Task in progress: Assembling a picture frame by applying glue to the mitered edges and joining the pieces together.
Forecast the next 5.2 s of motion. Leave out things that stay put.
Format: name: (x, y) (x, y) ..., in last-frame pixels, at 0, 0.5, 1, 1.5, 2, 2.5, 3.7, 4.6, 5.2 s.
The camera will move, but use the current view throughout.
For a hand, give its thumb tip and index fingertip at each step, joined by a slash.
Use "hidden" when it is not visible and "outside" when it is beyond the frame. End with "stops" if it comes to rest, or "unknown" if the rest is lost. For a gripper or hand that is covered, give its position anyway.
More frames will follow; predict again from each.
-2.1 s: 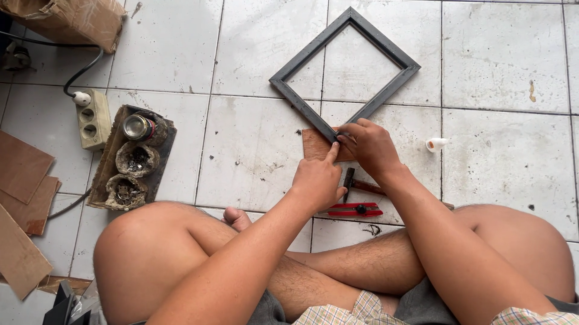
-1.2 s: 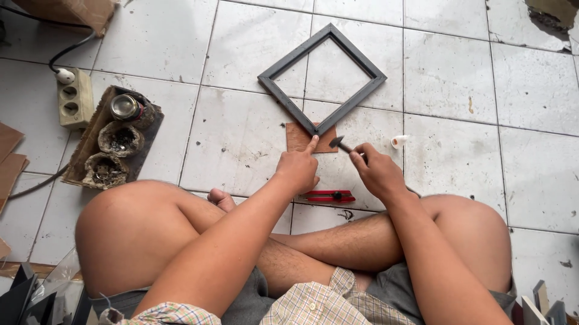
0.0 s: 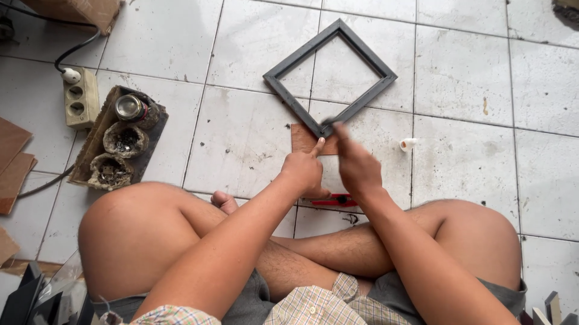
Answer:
small wooden-handled hammer: (349, 149) (350, 146) (350, 157) (366, 165) (340, 191) stops
left hand: (326, 192)/(312, 173) (328, 193)/(312, 175) (327, 191)/(312, 174) (318, 147)/(312, 147) (311, 129)/(305, 166) (319, 142)/(312, 162) (331, 140)/(335, 137) (312, 175)/(317, 154) (314, 176)/(320, 151)
right hand: (342, 144)/(337, 124) (341, 141)/(340, 121) (339, 146)/(335, 130) (353, 166)/(351, 152) (390, 169)/(389, 162) (363, 161)/(366, 160) (336, 141)/(338, 132) (334, 143)/(332, 139) (330, 145)/(327, 140)

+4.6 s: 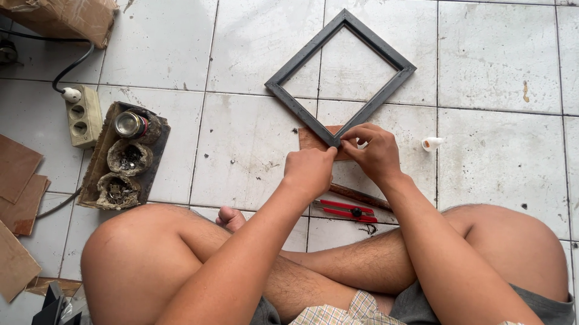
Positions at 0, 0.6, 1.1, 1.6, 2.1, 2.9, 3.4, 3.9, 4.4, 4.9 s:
small wooden-handled hammer: (356, 196) (356, 196) (356, 196) (362, 181) (380, 178) (372, 184) (372, 171) (370, 179) stops
left hand: (324, 174)/(328, 152) (325, 176)/(331, 148) (315, 165)/(306, 147) (304, 158)/(304, 147) (324, 181)/(335, 153) (323, 185)/(334, 159) stops
right hand: (345, 140)/(343, 137) (341, 143)/(338, 138) (342, 138)/(343, 130) (338, 181)/(340, 173) (369, 165)/(369, 146) (354, 168)/(347, 149) (361, 160)/(361, 135) (353, 162)/(347, 146) stops

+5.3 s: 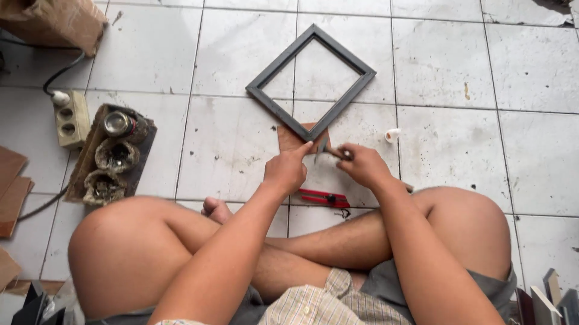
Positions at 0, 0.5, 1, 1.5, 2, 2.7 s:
gold picture frame with dark gray back: (311, 82) (314, 84) (322, 80) (267, 119) (331, 153) (318, 128)
small wooden-handled hammer: (360, 164) (359, 177) stops
left hand: (299, 164)/(308, 146) (336, 132)/(331, 115) (331, 109)/(322, 101) (200, 109)/(220, 127) (267, 143)/(272, 124) (247, 118)/(247, 120)
right hand: (341, 164)/(340, 154) (332, 153)/(337, 157) (341, 147)/(342, 155) (368, 131)/(352, 124) (445, 138)/(391, 122) (383, 125)/(373, 104)

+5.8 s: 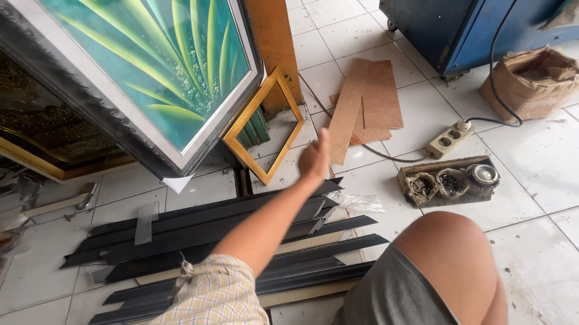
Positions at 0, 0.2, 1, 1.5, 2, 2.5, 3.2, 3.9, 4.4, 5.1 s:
small brown plywood square: outside outside outside (504, 318) (431, 298) stops
left hand: (325, 131)/(329, 154) (436, 134)/(427, 159) outside outside outside unknown

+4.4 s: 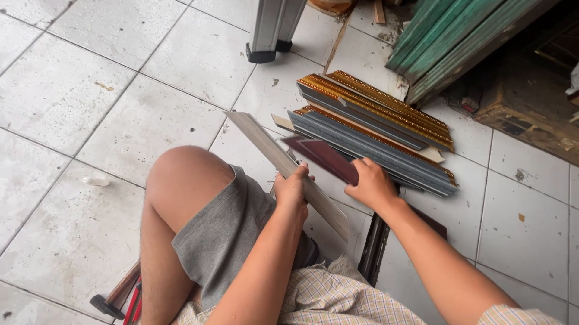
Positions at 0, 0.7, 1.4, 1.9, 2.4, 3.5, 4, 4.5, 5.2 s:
long maroon molding strip: (289, 173) (293, 189) (295, 194) (301, 188) (230, 178) outside outside outside outside
shorter maroon molding strip: (360, 183) (300, 182) (310, 197) (312, 191) (227, 187) outside hidden hidden hidden
long maroon molding strip: hidden hidden (367, 160) (325, 176) (212, 168) outside outside outside outside
left hand: (306, 167)/(289, 171) (305, 151)/(294, 159) (305, 164)/(293, 171) (318, 156)/(302, 162) (228, 149)/(224, 150) outside outside outside outside
right hand: (352, 188)/(354, 171) (306, 176)/(296, 153) (358, 148)/(355, 145) (322, 155)/(312, 151) (308, 207)/(294, 144) outside outside outside outside

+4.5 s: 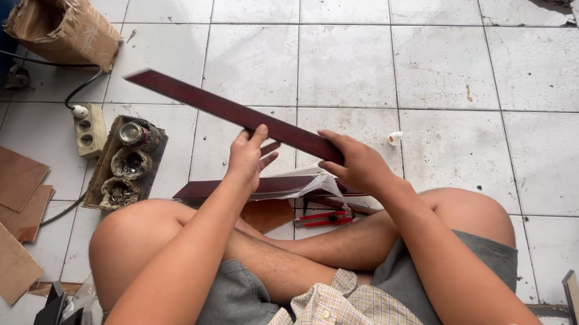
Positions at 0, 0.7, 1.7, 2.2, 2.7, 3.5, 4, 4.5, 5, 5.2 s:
long maroon molding strip: (242, 116) (242, 127) stops
clear plastic film: (317, 183) (317, 183) (327, 147) (292, 140) (336, 159) (345, 146) (361, 163) (332, 155) (319, 167) (319, 161)
left hand: (264, 128)/(262, 130) (280, 194)/(290, 173) (282, 168)/(282, 171) (249, 126)/(249, 135) (332, 193)/(337, 190) (306, 145)/(313, 152) (346, 178)/(342, 170) (343, 166)/(331, 163) (334, 154)/(327, 155) (324, 146)/(323, 154)
right hand: (321, 166)/(321, 131) (336, 150)/(334, 148) (373, 132)/(369, 133) (335, 151)/(338, 148) (349, 141)/(334, 148) (365, 149)/(354, 147) (348, 155)/(346, 146) (335, 153)/(332, 157) (335, 176)/(336, 152) (324, 168)/(329, 155)

